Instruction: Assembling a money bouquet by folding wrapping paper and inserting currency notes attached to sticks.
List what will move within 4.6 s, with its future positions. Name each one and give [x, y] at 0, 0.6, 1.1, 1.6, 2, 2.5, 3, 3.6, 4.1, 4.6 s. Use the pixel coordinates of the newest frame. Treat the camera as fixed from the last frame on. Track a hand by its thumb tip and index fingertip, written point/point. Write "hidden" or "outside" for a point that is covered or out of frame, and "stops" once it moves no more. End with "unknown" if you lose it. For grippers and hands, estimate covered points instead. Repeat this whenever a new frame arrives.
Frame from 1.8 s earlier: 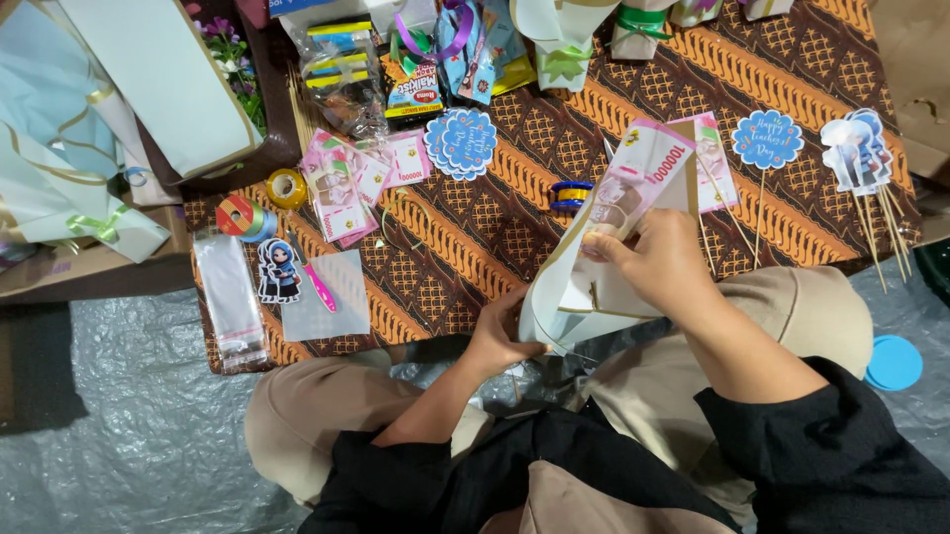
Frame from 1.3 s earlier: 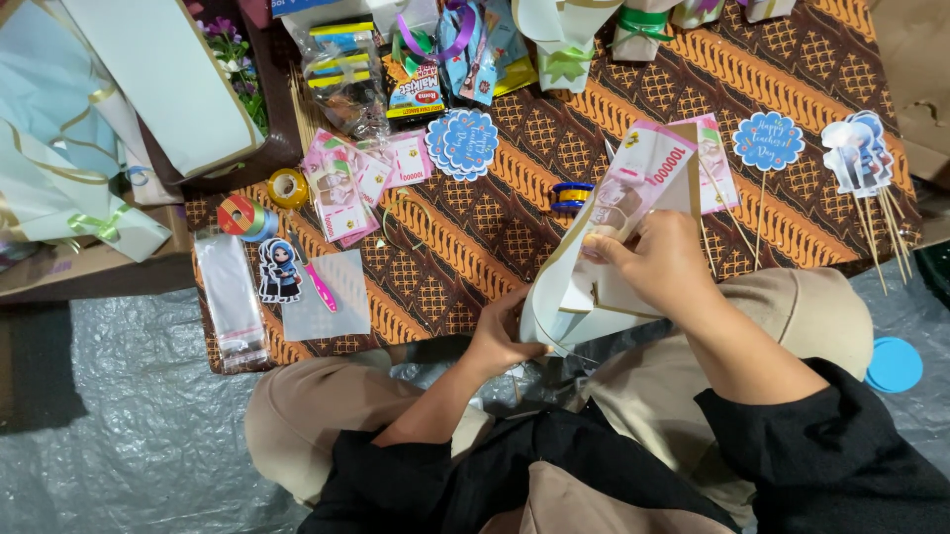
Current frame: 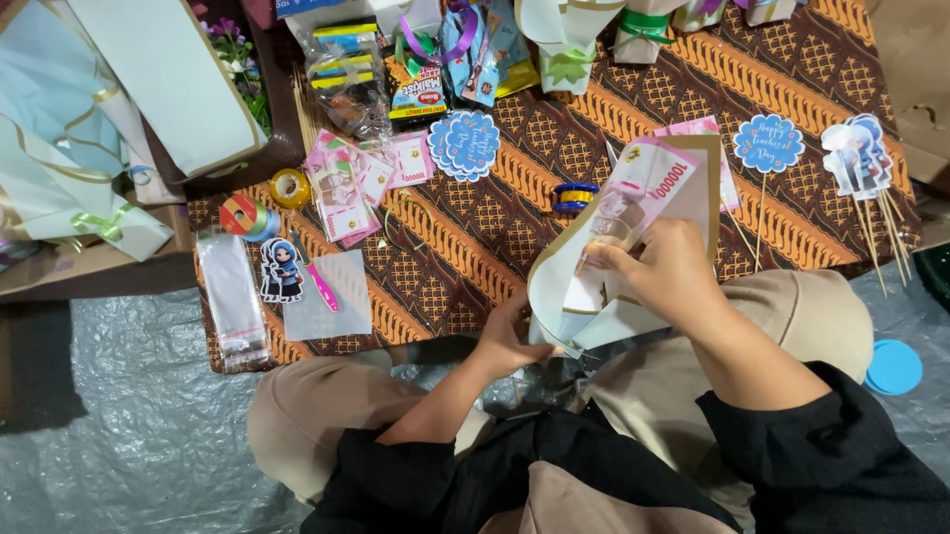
pink 100000 banknote on a stick: [638, 199] [634, 210] [705, 180] [689, 182] [690, 182] [666, 180] [656, 182] [649, 192] [637, 197] [632, 201]
right hand: [604, 252]/[627, 262] [590, 255]/[632, 270] [637, 231]/[649, 238] [631, 233]/[643, 231] [630, 229]/[642, 230] [618, 236]/[639, 244] [605, 242]/[630, 252] [601, 244]/[626, 257] [600, 248]/[629, 266] [598, 253]/[629, 269]

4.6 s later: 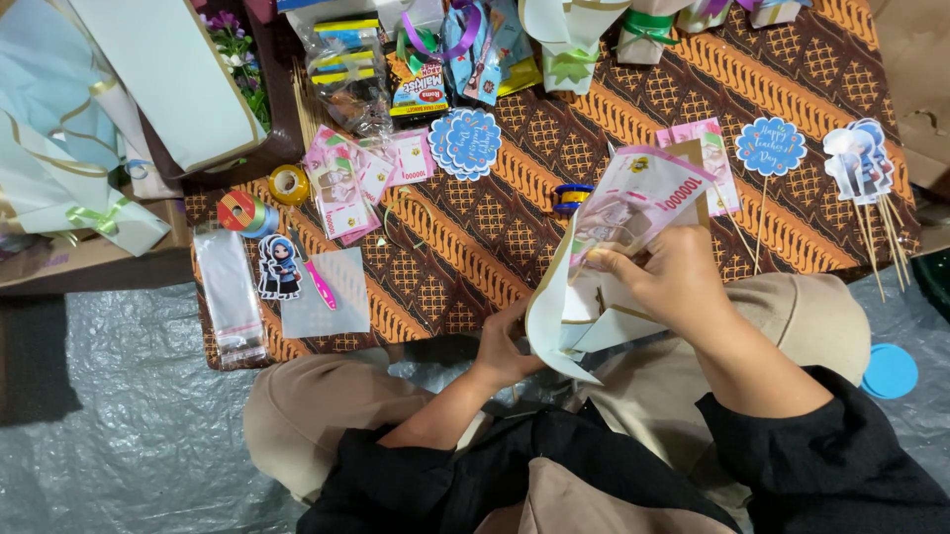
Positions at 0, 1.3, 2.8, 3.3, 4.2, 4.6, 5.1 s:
pale blue gold-edged bouquet wrapper: [594, 289] [590, 291] [595, 275] [593, 271] [505, 227] [466, 238] [477, 248]
pink 100000 banknote on a stick: [634, 205] [632, 209] [625, 188] [635, 194] [476, 145] [441, 150] [438, 171]
left hand: [564, 349]/[551, 294] [562, 352]/[553, 304] [561, 346]/[549, 288] [572, 350]/[556, 285] [523, 320]/[504, 273] [504, 331]/[495, 283] [515, 337]/[502, 287]
right hand: [598, 257]/[630, 273] [604, 258]/[642, 279] [616, 232]/[645, 222] [580, 273]/[569, 256] [724, 153]/[726, 147] [915, 128]/[917, 127] [756, 210]/[815, 211]

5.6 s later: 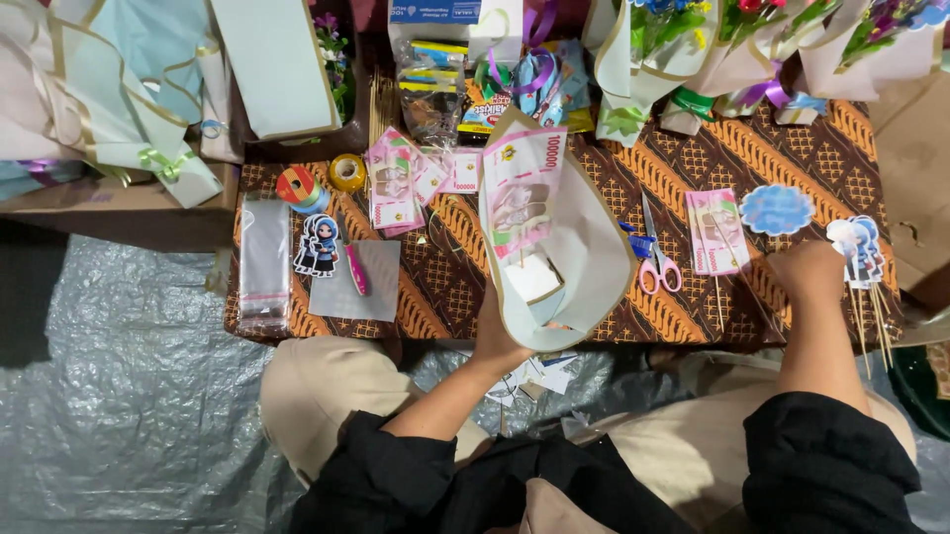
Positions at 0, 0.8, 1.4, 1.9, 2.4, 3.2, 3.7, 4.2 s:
pale blue gold-edged bouquet wrapper: [557, 249] [597, 266] [602, 271] [604, 274] [607, 273] [610, 278] [611, 279] [601, 275]
pink 100000 banknote on a stick: [520, 190] [576, 211] [589, 211] [592, 213] [598, 213] [601, 216] [603, 219] [596, 216]
blue Happy Teachers Day topper on a stick: [776, 209] [866, 147] [781, 183] [771, 183] [762, 181] [773, 179] [771, 179] [752, 182]
left hand: [558, 327]/[508, 255] [578, 321]/[533, 260] [585, 325]/[550, 274] [586, 329]/[550, 280] [590, 332]/[556, 281] stops
right hand: [783, 263]/[793, 282] [742, 209]/[747, 209] [657, 244]/[662, 238] [653, 244]/[659, 237] [655, 241]/[655, 234] [660, 241]/[662, 238] [661, 242]/[662, 238] [650, 247]/[651, 242]

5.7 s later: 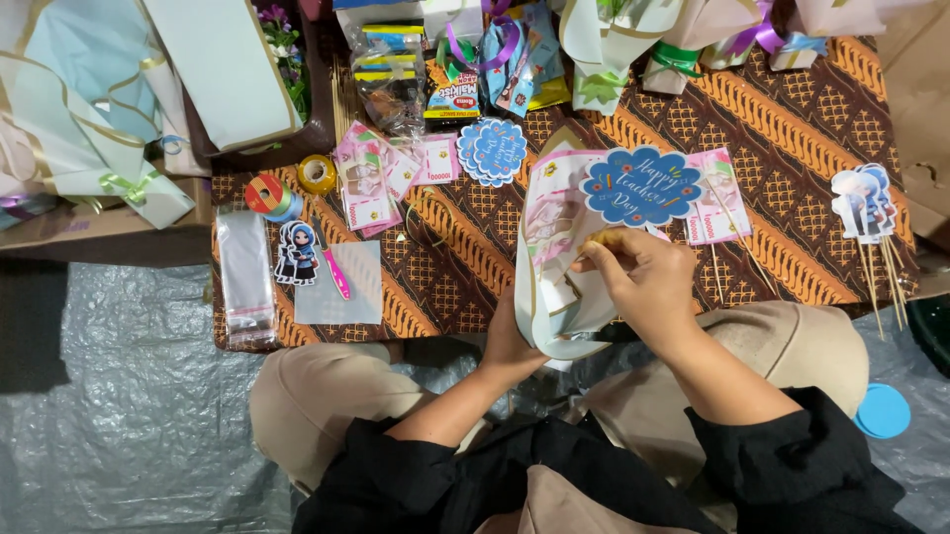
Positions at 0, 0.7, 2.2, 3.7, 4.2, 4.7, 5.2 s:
pale blue gold-edged bouquet wrapper: [561, 267] [560, 266] [556, 269] [566, 262] [568, 253] [602, 271] [588, 258]
pink 100000 banknote on a stick: [557, 208] [556, 210] [553, 209] [576, 190] [562, 181] [585, 194] [571, 182]
blue Happy Teachers Day topper on a stick: [641, 187] [632, 183] [594, 209] [615, 206] [605, 198] [628, 218] [611, 197]
left hand: [588, 333]/[549, 273] [587, 334]/[549, 279] [583, 334]/[541, 281] [573, 331]/[538, 274] [558, 325]/[536, 283] [582, 351]/[559, 279] [568, 341]/[545, 284]
right hand: [581, 245]/[584, 242] [580, 245]/[582, 243] [557, 264]/[562, 264] [572, 263]/[568, 260] [596, 262]/[574, 248] [649, 211]/[672, 218] [694, 190]/[697, 206]

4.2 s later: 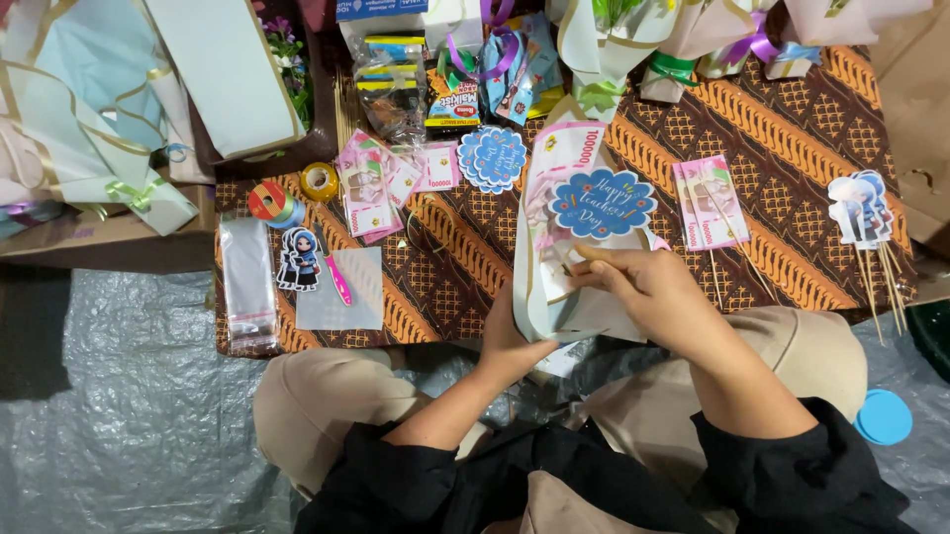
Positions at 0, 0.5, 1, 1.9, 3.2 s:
pale blue gold-edged bouquet wrapper: [567, 258] [600, 276] [587, 263] [565, 247] [566, 250]
pink 100000 banknote on a stick: [561, 187] [583, 200] [570, 188] [551, 182] [552, 180]
blue Happy Teachers Day topper on a stick: [603, 203] [625, 222] [610, 203] [587, 191] [591, 192]
cartoon girl in blue hijab topper on a stick: [864, 206] [864, 206] [864, 206] [867, 207] [921, 160]
left hand: [558, 329]/[535, 288] [581, 355]/[558, 284] [567, 345]/[544, 289] stops
right hand: [594, 266]/[573, 252] [646, 216]/[669, 222] [690, 195]/[694, 211] [883, 256]/[883, 252] [906, 217]/[898, 218]

